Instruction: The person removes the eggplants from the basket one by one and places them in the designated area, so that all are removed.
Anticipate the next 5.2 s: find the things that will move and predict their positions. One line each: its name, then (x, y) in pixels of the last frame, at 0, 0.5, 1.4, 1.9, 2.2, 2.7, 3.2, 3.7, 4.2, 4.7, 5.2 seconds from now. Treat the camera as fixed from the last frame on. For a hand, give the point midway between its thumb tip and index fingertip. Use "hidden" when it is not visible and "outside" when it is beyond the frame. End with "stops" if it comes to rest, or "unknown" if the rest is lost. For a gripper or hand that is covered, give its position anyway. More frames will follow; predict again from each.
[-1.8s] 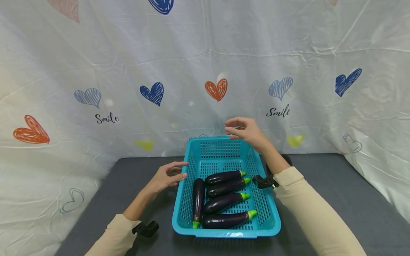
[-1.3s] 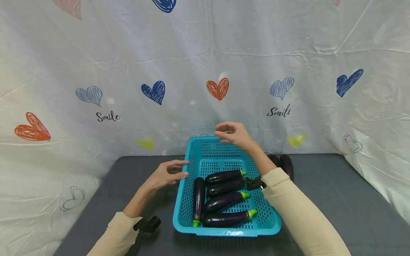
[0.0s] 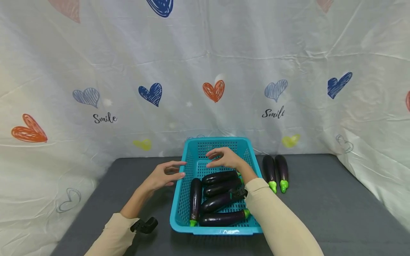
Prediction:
purple eggplant with green stem: (221, 177) (220, 178) (221, 178) (218, 170) (217, 164) (211, 152) (219, 150) (227, 150) (234, 148) (242, 149) (250, 150)
right hand: (206, 161) (206, 171) (205, 177) (205, 166) (204, 158) (202, 139) (211, 131) (221, 129) (229, 130) (239, 135) (248, 137)

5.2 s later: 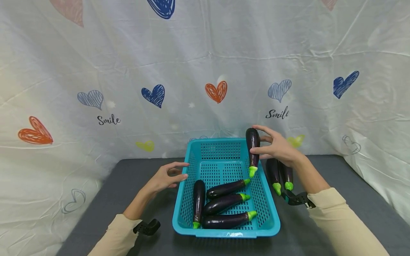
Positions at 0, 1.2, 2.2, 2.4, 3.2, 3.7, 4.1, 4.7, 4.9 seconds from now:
purple eggplant with green stem: (254, 151) (288, 155) (303, 167) (304, 169) (300, 170) (299, 171) stops
right hand: (251, 138) (284, 144) (302, 156) (303, 158) (299, 161) stops

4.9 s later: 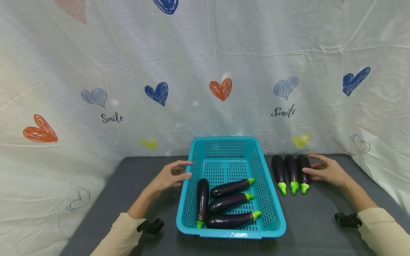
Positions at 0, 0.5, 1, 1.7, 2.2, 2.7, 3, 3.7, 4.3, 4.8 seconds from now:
right hand: (305, 163) (313, 158) (306, 155) (285, 152) (268, 140) (247, 129) (239, 127) (225, 133) (217, 143) (213, 155)

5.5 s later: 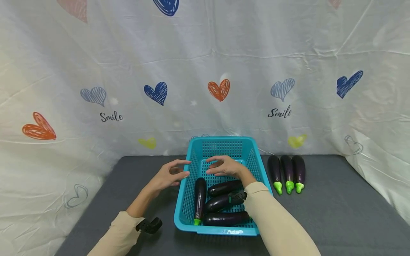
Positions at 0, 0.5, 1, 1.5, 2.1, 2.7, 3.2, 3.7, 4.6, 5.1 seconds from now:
purple eggplant with green stem: (200, 200) (200, 200) (200, 200) (200, 200) (199, 200) (199, 198) (198, 195) (199, 187) (200, 167) (204, 160)
right hand: (205, 168) (204, 172) (201, 175) (198, 180) (197, 182) (196, 180) (193, 175) (196, 167) (202, 146) (204, 139)

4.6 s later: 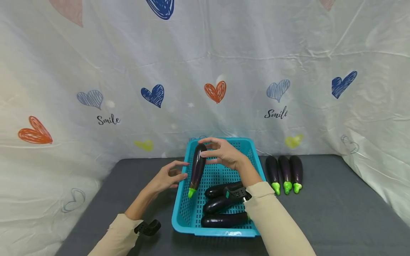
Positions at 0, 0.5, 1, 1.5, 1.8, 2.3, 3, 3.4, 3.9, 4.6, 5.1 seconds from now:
purple eggplant with green stem: (198, 169) (201, 161) (210, 166) (217, 164) (224, 163) (242, 158) (266, 159) (275, 165) (288, 169) (302, 176) (309, 179)
right hand: (199, 148) (202, 140) (210, 145) (219, 142) (226, 140) (243, 136) (266, 137) (274, 142) (287, 147) (300, 158) (307, 161)

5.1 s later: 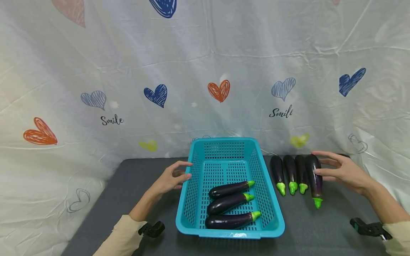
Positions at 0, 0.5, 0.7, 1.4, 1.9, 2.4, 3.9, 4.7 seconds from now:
right hand: (313, 161) (317, 162) (317, 161) (317, 161) (316, 160) (314, 160) (296, 145) (267, 137)

